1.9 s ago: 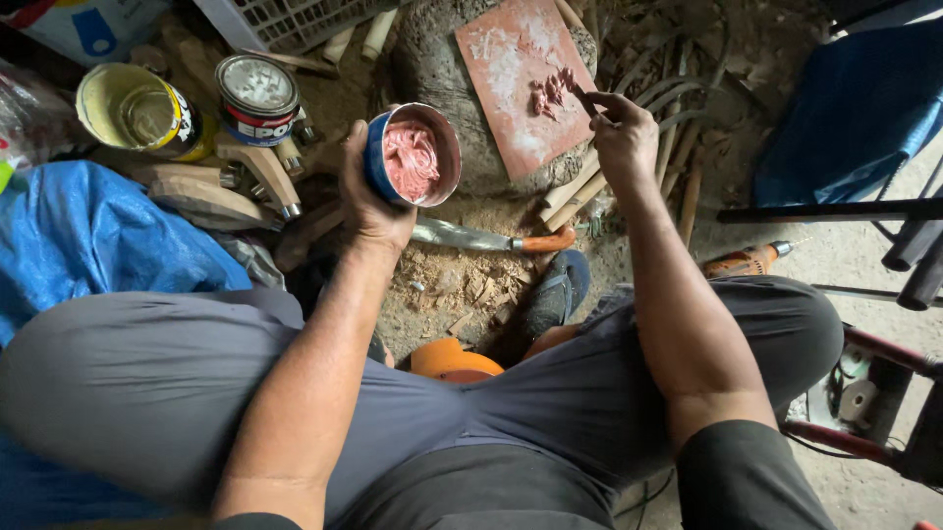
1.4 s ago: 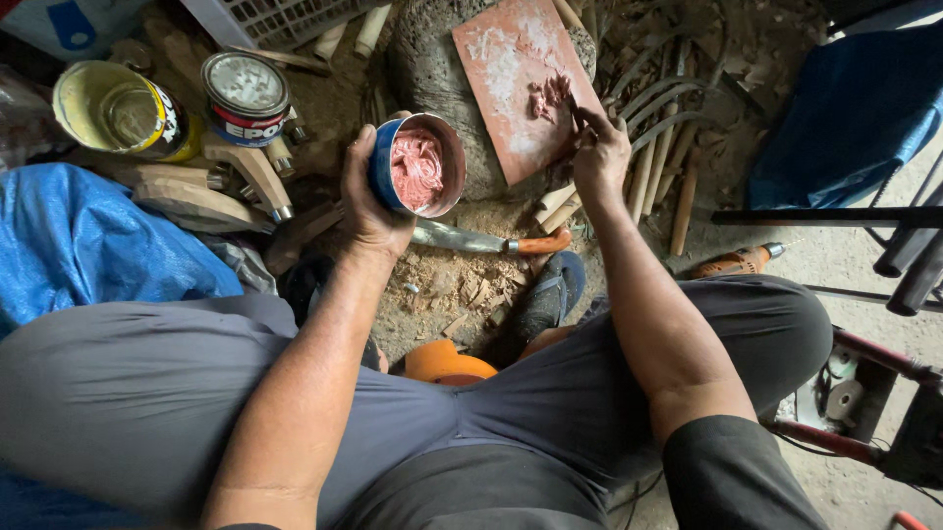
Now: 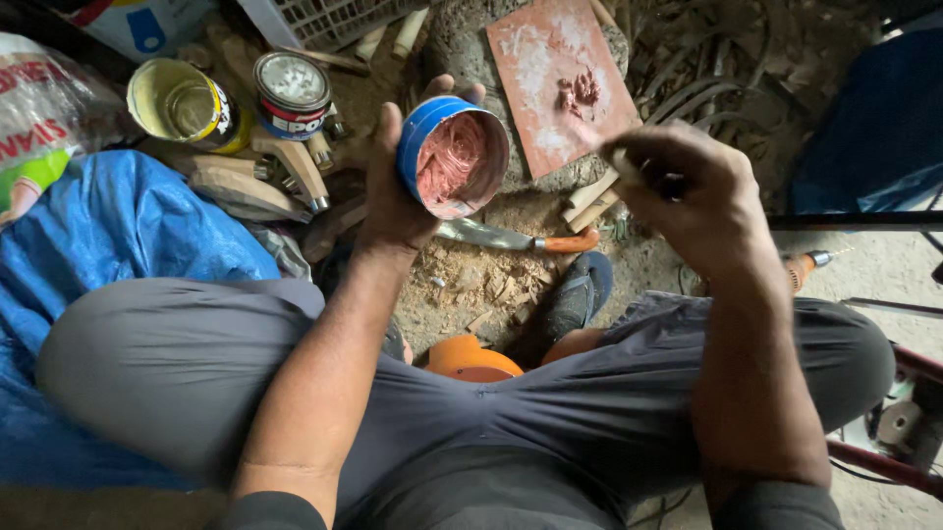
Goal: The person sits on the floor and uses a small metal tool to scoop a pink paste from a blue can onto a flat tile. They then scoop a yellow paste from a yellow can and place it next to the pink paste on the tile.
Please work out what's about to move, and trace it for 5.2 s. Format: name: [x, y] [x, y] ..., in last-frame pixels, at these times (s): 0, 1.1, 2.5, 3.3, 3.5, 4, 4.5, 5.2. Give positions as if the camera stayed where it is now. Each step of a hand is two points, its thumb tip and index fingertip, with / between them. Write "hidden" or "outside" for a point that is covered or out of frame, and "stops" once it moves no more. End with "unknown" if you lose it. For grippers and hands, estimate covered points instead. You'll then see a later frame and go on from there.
blue can of pink paste: [452, 156] [438, 167] [445, 174] [457, 172] [460, 179] [449, 179] stops
thin spatula with pink-coated tip: [604, 147] [478, 232] [471, 228] [506, 184] [493, 194] [470, 220] [480, 210] [469, 207]
left hand: [384, 108]/[447, 85] [384, 133]/[439, 104] [391, 133]/[444, 113] [417, 124]/[467, 115] [427, 139]/[468, 120] [412, 143]/[451, 123] [404, 139]/[449, 113] [392, 130]/[452, 111]
right hand: [624, 178]/[620, 152] [495, 251]/[475, 227] [486, 245]/[465, 221] [542, 208]/[525, 198] [522, 228]/[507, 206] [504, 243]/[478, 222] [529, 237]/[493, 212] [509, 242]/[481, 212]

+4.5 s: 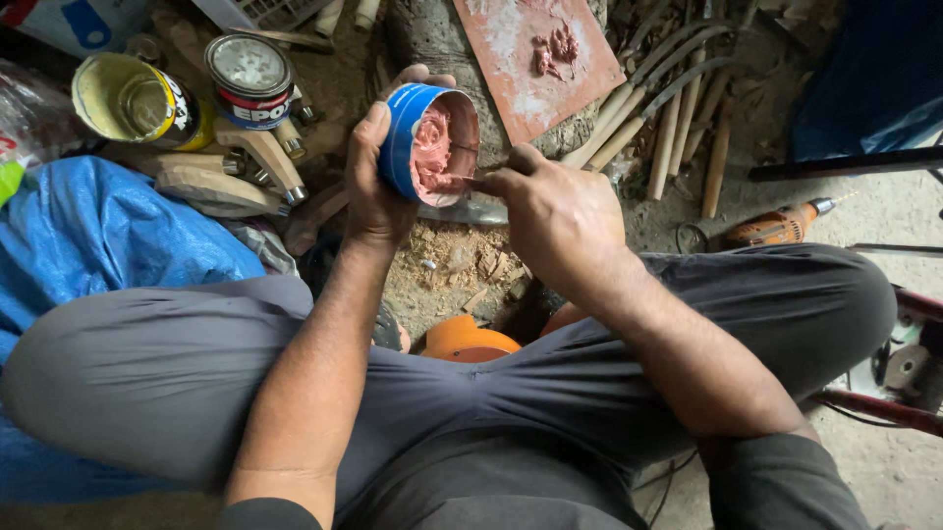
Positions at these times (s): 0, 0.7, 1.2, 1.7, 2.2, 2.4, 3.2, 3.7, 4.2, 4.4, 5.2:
blue can of pink paste: [430, 144] [423, 145] [421, 153] [413, 154] [413, 139] [415, 132] [421, 135] [435, 133] [462, 121] [467, 105] [416, 109]
thin spatula with pink-coated tip: [464, 181] [457, 180] [455, 196] [438, 205] [582, 54] [604, 52] [575, 92] [582, 100] [588, 107] stops
left hand: [372, 108]/[421, 75] [359, 100]/[425, 73] [368, 114]/[422, 84] [350, 120]/[407, 88] [353, 106]/[403, 81] [353, 104]/[404, 84] [362, 93]/[409, 89] [377, 95]/[417, 91] [388, 96]/[443, 85] [433, 142]/[414, 61] [452, 183]/[340, 24]
right hand: [522, 206]/[480, 183] [501, 214]/[467, 184] [486, 209]/[452, 193] [462, 215]/[444, 200] [603, 71]/[589, 52] [624, 71]/[616, 50] [579, 111]/[579, 96] [491, 179]/[504, 63] [467, 184]/[499, 50] [469, 170]/[513, 27] [453, 185]/[448, 11]

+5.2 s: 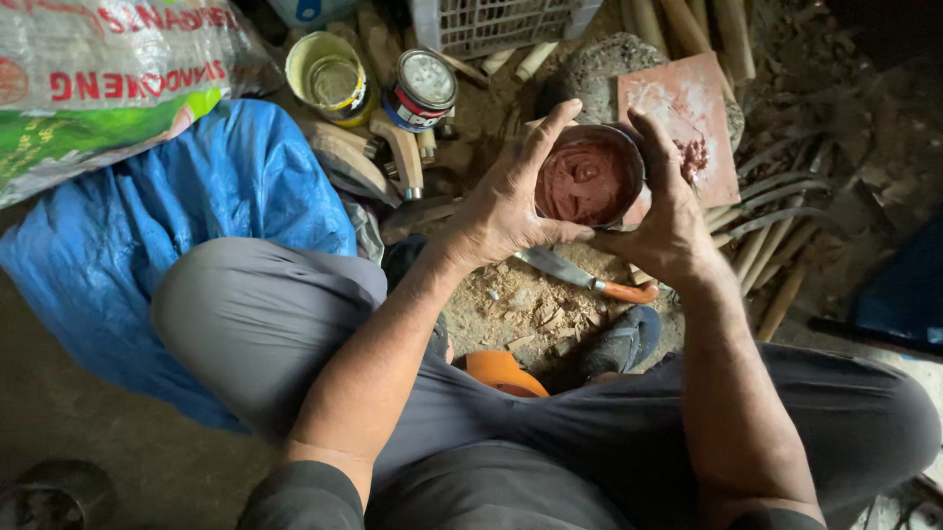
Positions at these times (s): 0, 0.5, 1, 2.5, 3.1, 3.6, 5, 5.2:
blue can of pink paste: [586, 177] [532, 160] [475, 183] [369, 141] stops
yellow and black can: [330, 77] [330, 77] [330, 77] [310, 75] [355, 66] [446, 159] [598, 255] [519, 178]
left hand: [591, 245]/[568, 98] [543, 216]/[499, 92] [580, 235]/[541, 149] [551, 215]/[523, 121] [270, 104]/[260, 86] [365, 117]/[443, 95] [560, 190]/[609, 206] [454, 143]/[495, 131]
right hand: [579, 244]/[643, 112] [536, 218]/[544, 93] [481, 218]/[500, 138] [320, 124]/[312, 22] [365, 122]/[406, 12] [445, 245]/[555, 98] [631, 176]/[641, 180] [515, 151]/[520, 141]

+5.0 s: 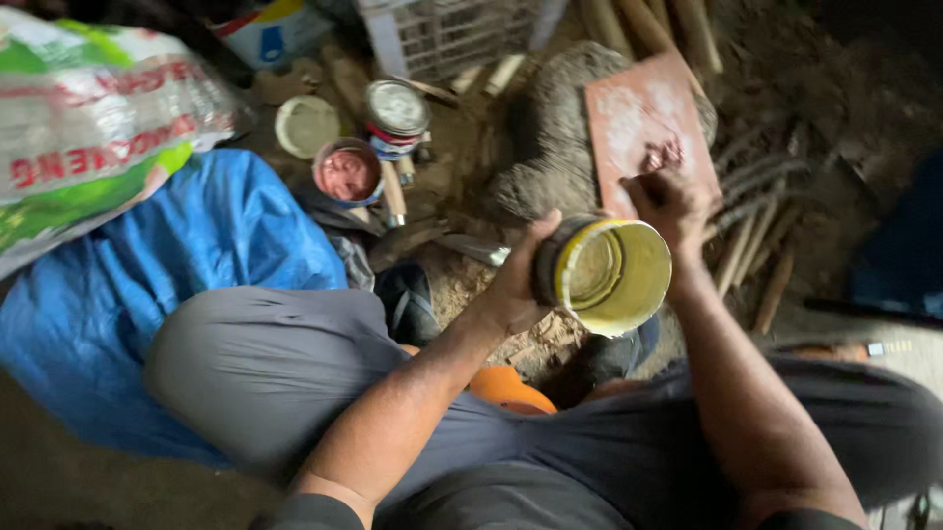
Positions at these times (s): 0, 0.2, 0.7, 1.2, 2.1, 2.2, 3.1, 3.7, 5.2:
yellow and black can: [601, 272] [502, 198] [386, 122] [383, 135] [599, 209] [623, 222] [677, 245] [661, 241] [619, 203]
flat brown scooping stick: [430, 91] [430, 91] hidden hidden [748, 221] [747, 238] [677, 245] [632, 268] [637, 275]
left hand: [552, 207]/[606, 217] [433, 171]/[475, 153] [311, 148]/[358, 105] [303, 146]/[330, 119] [513, 153]/[573, 124] [541, 161]/[596, 135] [634, 182]/[650, 185] [615, 188]/[634, 184] [544, 157]/[577, 140]
right hand: [624, 180]/[635, 182] [500, 167]/[503, 156] [413, 96]/[419, 76] [418, 81]/[426, 51] [764, 239]/[755, 221] [769, 268]/[774, 238] [711, 298]/[704, 249] [677, 312]/[657, 265] [680, 308]/[667, 283]

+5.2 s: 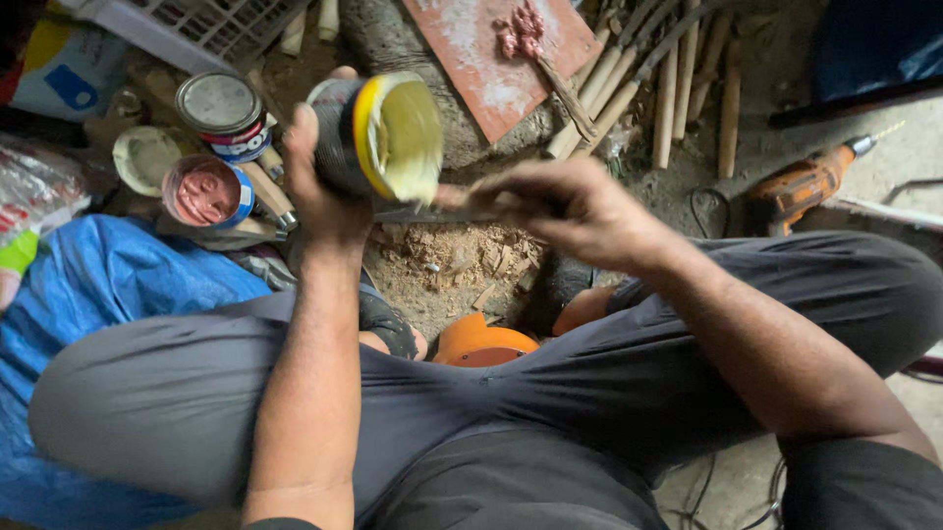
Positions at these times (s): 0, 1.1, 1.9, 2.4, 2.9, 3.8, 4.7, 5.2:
yellow and black can: [376, 137] [368, 113] [330, 103] [357, 126] [393, 130] [387, 151] [403, 159] [404, 154]
flat brown scooping stick: [469, 197] [529, 80] [536, 85] [546, 77] [475, 124] [444, 212] [461, 198] [451, 206]
left hand: [291, 117]/[341, 78] [282, 99]/[327, 65] [237, 110]/[274, 81] [253, 95]/[307, 40] [314, 92]/[364, 54] [323, 100]/[372, 77] [344, 121]/[384, 99] [344, 107]/[389, 77]
right hand: [507, 218]/[480, 198] [549, 116]/[538, 87] [553, 143]/[542, 100] [568, 109]/[555, 67] [517, 147]/[490, 104] [479, 211]/[438, 200] [481, 217]/[444, 198] [498, 166]/[457, 129]

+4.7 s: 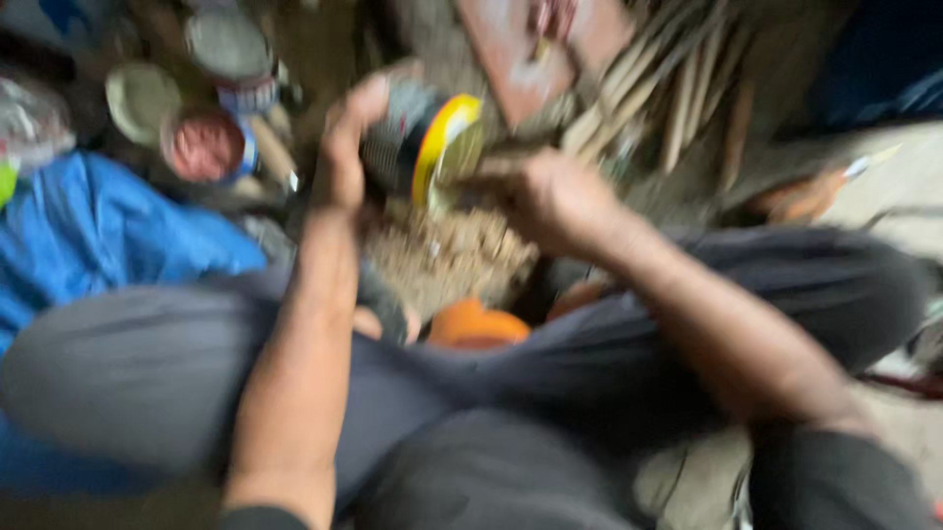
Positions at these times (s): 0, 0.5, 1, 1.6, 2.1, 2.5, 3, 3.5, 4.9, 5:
yellow and black can: [423, 143] [426, 138] [409, 134] [419, 131] [346, 74] [373, 88] [377, 107] [395, 109] [394, 135] [407, 137]
flat brown scooping stick: [474, 185] [465, 193] [455, 200] [485, 149] [565, 80] [571, 68] [579, 75] [567, 68] [477, 150] [482, 143]
left hand: [371, 99]/[409, 82] [375, 86]/[418, 60] [350, 84]/[399, 57] [371, 82]/[404, 65] [249, 43]/[290, 20] [288, 44]/[332, 25] [301, 64]/[346, 41] [319, 58]/[365, 41] [319, 100]/[387, 36] [345, 101]/[405, 45]
right hand: [492, 206]/[458, 184] [516, 159]/[481, 119] [491, 218]/[463, 195] [513, 167]/[481, 142] [590, 98]/[577, 72] [587, 103]/[586, 73] [579, 114]/[585, 83] [570, 98]/[574, 67] [528, 184]/[497, 129] [535, 175]/[490, 132]

